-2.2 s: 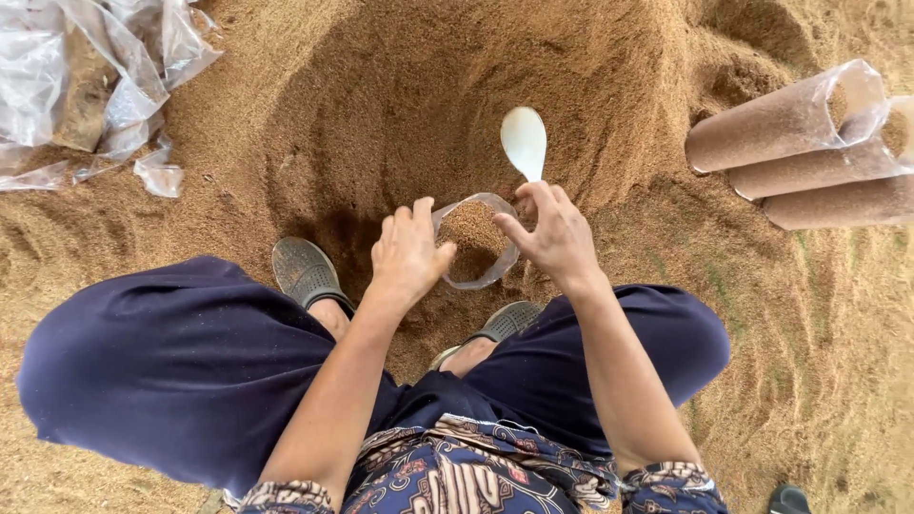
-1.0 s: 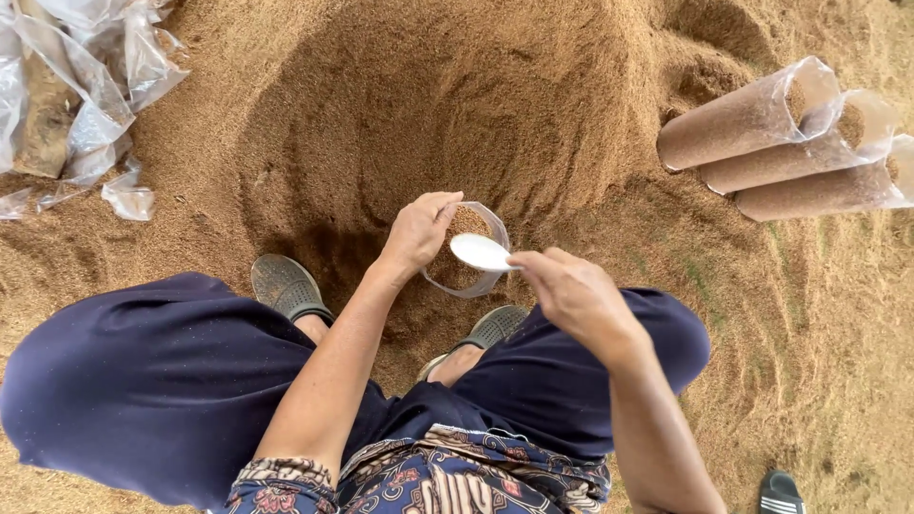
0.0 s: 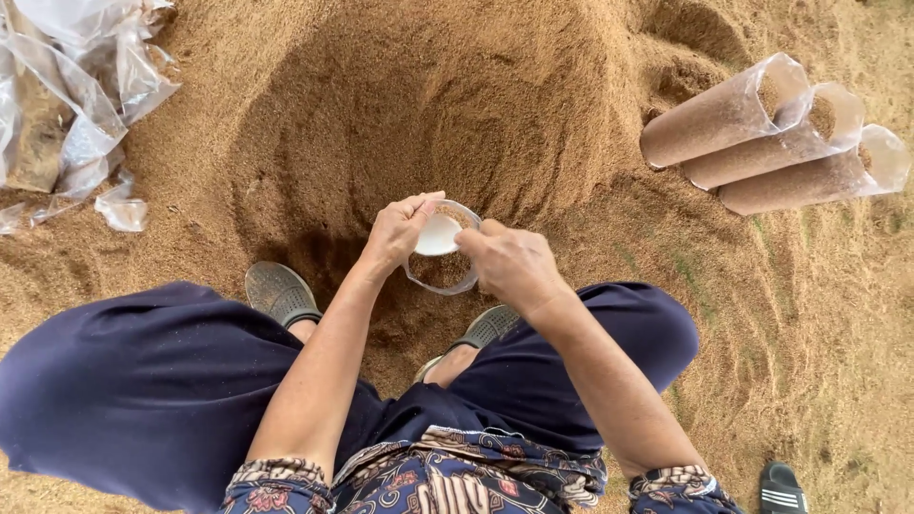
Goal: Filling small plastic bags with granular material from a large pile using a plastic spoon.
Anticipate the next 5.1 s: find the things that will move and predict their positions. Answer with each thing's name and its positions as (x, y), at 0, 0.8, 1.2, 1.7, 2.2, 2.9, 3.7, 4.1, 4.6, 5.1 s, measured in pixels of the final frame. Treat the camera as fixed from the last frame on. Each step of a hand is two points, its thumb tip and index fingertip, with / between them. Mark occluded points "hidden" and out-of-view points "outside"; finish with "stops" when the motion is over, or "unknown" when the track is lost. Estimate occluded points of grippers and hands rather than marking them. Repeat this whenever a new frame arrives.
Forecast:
white plastic spoon: (440, 236) (463, 251) (455, 251) (455, 248) (513, 177) (486, 118) (457, 223) (477, 200) (460, 245) (454, 219)
left hand: (433, 201)/(446, 199) (429, 218)/(430, 198) (420, 218)/(422, 202) (421, 240)/(407, 205) (460, 284)/(477, 314) (481, 305)/(505, 311) (447, 302)/(423, 291) (430, 296)/(387, 261) (447, 303)/(408, 250) (443, 304)/(403, 258)
right hand: (475, 237)/(470, 244) (494, 268)/(488, 265) (477, 272)/(473, 274) (482, 259)/(478, 258) (533, 198)/(526, 188) (510, 141)/(505, 146) (497, 216)/(480, 197) (516, 224)/(500, 198) (493, 265)/(477, 262) (484, 237)/(477, 248)

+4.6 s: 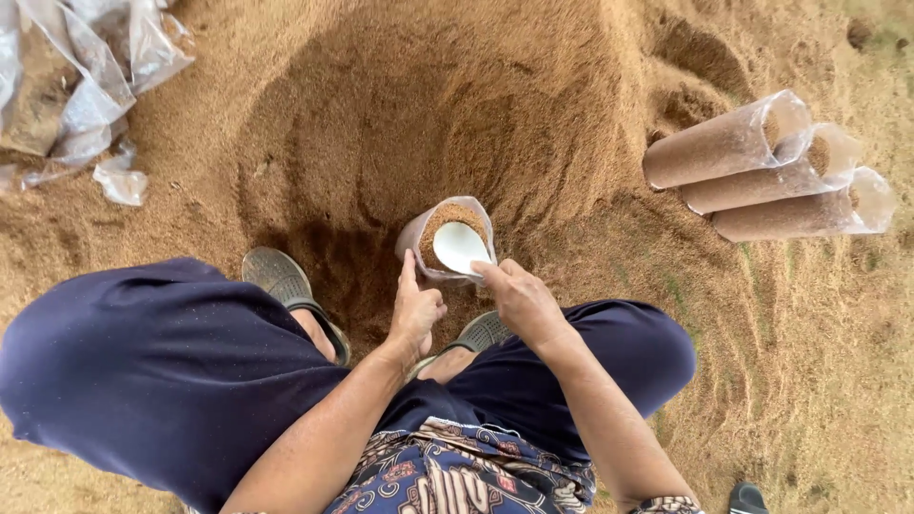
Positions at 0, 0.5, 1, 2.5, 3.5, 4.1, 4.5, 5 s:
white plastic spoon: (463, 248) (458, 223) (453, 249) (491, 213) (465, 82) (481, 89) stops
clear plastic bag of granules: (447, 238) (443, 239) (447, 240) (447, 257) (455, 273) (455, 273) (437, 266) (435, 268)
left hand: (444, 306)/(408, 250) (439, 306)/(402, 258) (437, 306)/(400, 257) (427, 299)/(394, 262) (417, 299)/(391, 259) (447, 259)/(418, 253) (414, 256)/(410, 270) (415, 261)/(412, 249)
right hand: (493, 272)/(477, 268) (486, 244)/(478, 254) (490, 250)/(476, 254) (533, 232)/(512, 198) (497, 95)/(494, 100) (499, 205)/(514, 199) (492, 264)/(489, 270) (479, 268)/(488, 291)

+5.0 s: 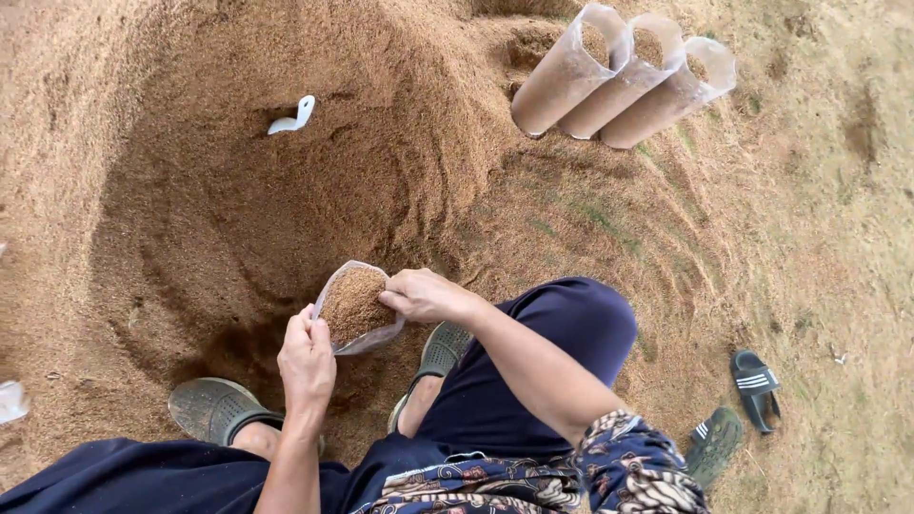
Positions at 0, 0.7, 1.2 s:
clear plastic bag of granules: (356, 307) (531, 169) (695, 129)
left hand: (317, 323)/(313, 310) (272, 301)/(283, 304) (220, 350)/(222, 347)
right hand: (384, 293)/(407, 309) (589, 178)/(580, 175) (727, 147)/(726, 144)

